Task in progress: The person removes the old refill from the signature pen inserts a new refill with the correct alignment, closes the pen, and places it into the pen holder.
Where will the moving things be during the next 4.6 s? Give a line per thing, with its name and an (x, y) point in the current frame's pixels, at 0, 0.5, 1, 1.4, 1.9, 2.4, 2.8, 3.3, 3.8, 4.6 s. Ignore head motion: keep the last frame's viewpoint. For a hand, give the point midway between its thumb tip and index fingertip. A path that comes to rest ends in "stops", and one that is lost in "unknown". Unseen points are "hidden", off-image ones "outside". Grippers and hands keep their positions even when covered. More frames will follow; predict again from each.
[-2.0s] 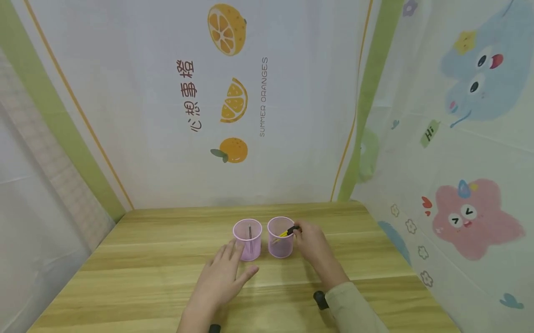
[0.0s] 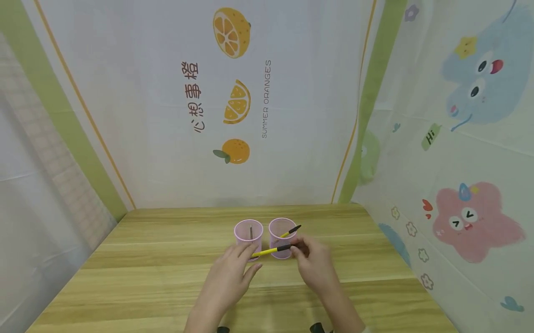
yellow pen barrel: (263, 253) (263, 264) (265, 271) (267, 273) (267, 270) (262, 266) (264, 258) (266, 256) (263, 257) (262, 251)
black pen grip and tip: (284, 247) (280, 261) (279, 272) (279, 273) (279, 268) (275, 265) (275, 258) (278, 256) (276, 254) (277, 250)
left hand: (256, 256) (257, 266) (256, 273) (258, 275) (258, 274) (252, 273) (254, 264) (255, 259) (253, 264) (255, 253)
right hand: (287, 249) (282, 262) (275, 276) (278, 278) (277, 270) (274, 267) (274, 265) (279, 264) (278, 261) (280, 254)

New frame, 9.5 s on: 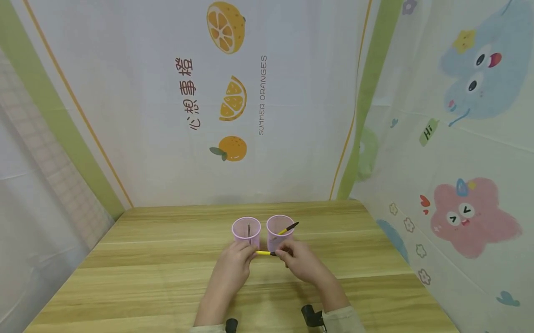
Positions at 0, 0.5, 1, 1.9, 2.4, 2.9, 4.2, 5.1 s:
yellow pen barrel: (262, 253) (262, 252) (259, 251) (252, 249) (253, 251) (250, 250) (244, 276) (239, 282)
black pen grip and tip: (275, 253) (280, 253) (283, 251) (289, 250) (287, 253) (286, 250) (285, 255) (286, 258)
left hand: (253, 254) (252, 254) (251, 253) (244, 251) (247, 253) (241, 250) (234, 281) (225, 286)

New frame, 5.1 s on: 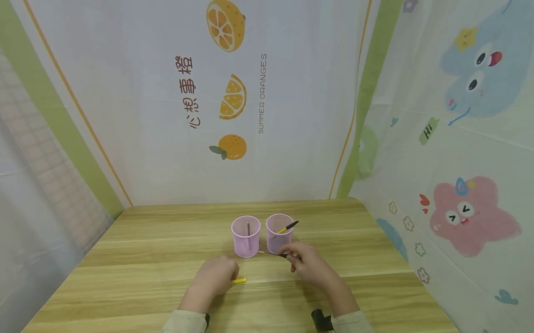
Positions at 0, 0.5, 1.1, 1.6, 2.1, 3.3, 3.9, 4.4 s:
black pen grip and tip: (285, 256) (284, 257) (284, 257) (280, 260) (275, 263) (283, 259) (286, 258) (291, 251)
left hand: (224, 284) (223, 284) (232, 273) (249, 259) (256, 264) (250, 261) stops
right hand: (279, 257) (278, 258) (278, 259) (276, 263) (271, 266) (278, 263) (280, 262) (284, 256)

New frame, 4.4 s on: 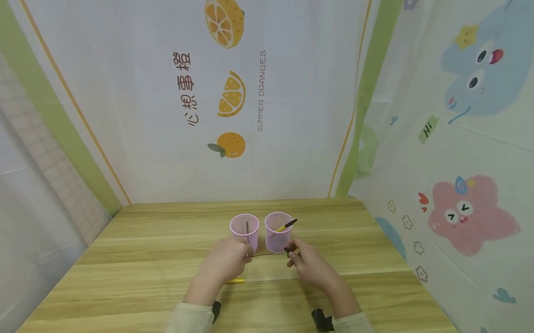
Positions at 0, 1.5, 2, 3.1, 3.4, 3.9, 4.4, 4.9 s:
black pen grip and tip: (290, 250) (286, 261) stops
left hand: (246, 261) (249, 264) (246, 264) (233, 229) (237, 222) (239, 227) (242, 226) (243, 212)
right hand: (283, 254) (279, 265) stops

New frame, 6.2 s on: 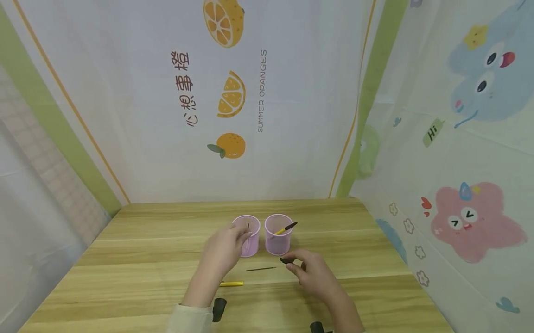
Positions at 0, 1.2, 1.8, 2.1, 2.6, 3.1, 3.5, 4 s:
black pen grip and tip: (286, 261) (280, 265) (281, 265) (282, 266) (278, 267) (277, 266) (277, 266) (282, 260)
thin dark pen refill: (252, 233) (264, 264) (264, 264) (265, 265) (266, 267) (266, 267) (266, 266) (263, 253)
left hand: (245, 237) (252, 268) (252, 268) (253, 268) (258, 270) (258, 270) (259, 267) (244, 256)

